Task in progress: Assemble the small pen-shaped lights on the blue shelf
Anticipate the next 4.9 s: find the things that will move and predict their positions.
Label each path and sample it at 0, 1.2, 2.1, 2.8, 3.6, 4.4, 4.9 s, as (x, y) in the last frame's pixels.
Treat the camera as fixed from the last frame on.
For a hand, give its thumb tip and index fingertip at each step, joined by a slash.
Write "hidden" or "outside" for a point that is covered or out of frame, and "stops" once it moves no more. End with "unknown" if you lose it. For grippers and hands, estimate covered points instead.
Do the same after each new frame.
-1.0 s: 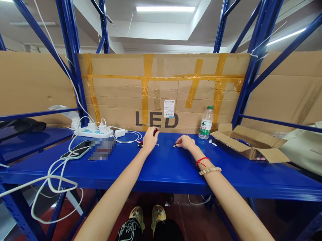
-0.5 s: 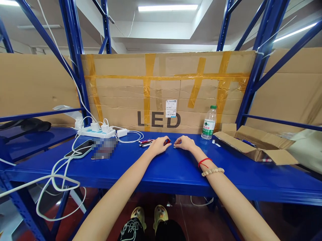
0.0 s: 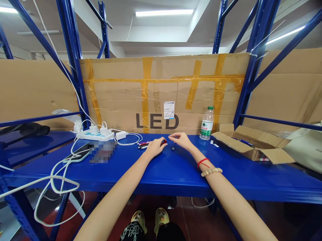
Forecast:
right hand: (169, 138)/(169, 138) (169, 137)/(169, 139) (178, 147)/(178, 145) (177, 146)/(178, 147) (166, 139)/(166, 140) (168, 145)/(171, 146) (169, 152)/(168, 149)

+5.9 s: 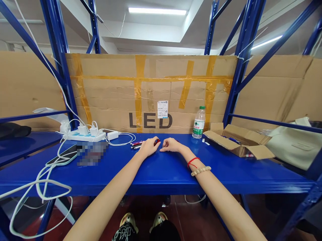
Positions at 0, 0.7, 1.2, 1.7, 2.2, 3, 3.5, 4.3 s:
left hand: (160, 142)/(160, 142) (160, 142)/(159, 143) (160, 143)/(159, 143) (160, 143)/(159, 143) (159, 141)/(159, 141) (158, 140)/(158, 141) (158, 138)/(160, 136) (156, 137)/(159, 135)
right hand: (160, 152)/(164, 148) (159, 151)/(161, 149) (161, 147)/(161, 148) (161, 148)/(161, 148) (163, 141)/(161, 140) (159, 137)/(157, 136) stops

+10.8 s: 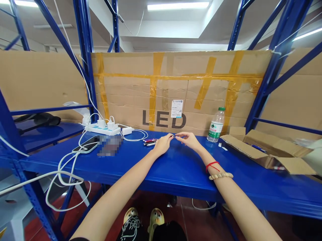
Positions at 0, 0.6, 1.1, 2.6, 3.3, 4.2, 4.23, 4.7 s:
left hand: (172, 137)/(174, 138) (173, 140)/(176, 143) (175, 142)/(176, 143) (170, 138)/(170, 137) (169, 139)/(168, 140) stops
right hand: (175, 138)/(175, 137) (175, 140)/(174, 140) (175, 142)/(176, 144) (188, 144)/(187, 142) (172, 142)/(173, 142) (172, 144)/(174, 147) (172, 144)/(174, 147) (173, 136)/(170, 136)

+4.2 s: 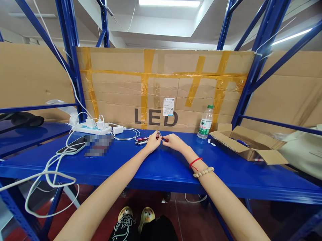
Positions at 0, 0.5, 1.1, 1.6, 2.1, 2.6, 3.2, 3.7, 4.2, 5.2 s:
bunch of pen-shaped lights: (141, 141) (141, 141) (141, 141) (141, 141) (141, 141) (151, 141) (151, 141) (152, 141) (159, 143) (173, 141)
left hand: (161, 136)/(159, 138) (163, 135)/(160, 138) (163, 137)/(164, 138) (161, 135)/(162, 135) (160, 140)/(160, 139) (154, 146)/(153, 144) (154, 146)/(148, 134) (157, 143)/(146, 137) (159, 132)/(157, 130) (153, 129)/(154, 131)
right hand: (164, 142)/(165, 145) (164, 133)/(161, 134) (165, 132)/(161, 131) (163, 134)/(161, 132) (160, 139)/(159, 137) (159, 145)/(156, 142) (160, 144)/(157, 142) (162, 142)/(158, 141) (160, 140)/(158, 136) (166, 140)/(169, 136)

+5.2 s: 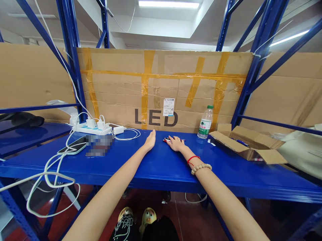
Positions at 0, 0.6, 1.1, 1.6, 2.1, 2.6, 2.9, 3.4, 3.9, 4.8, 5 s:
red pen-shaped light: hidden (172, 140) (165, 139) stops
bunch of pen-shaped lights: (174, 141) (175, 139) (184, 141) stops
left hand: (154, 129)/(154, 131) (154, 129)/(155, 132) (156, 130)/(160, 135) (158, 131)/(161, 136) stops
right hand: (166, 139)/(169, 136) (171, 142)/(173, 141) (165, 140)/(163, 140) (162, 140)/(161, 143) (161, 142)/(161, 144) (161, 141)/(159, 142) stops

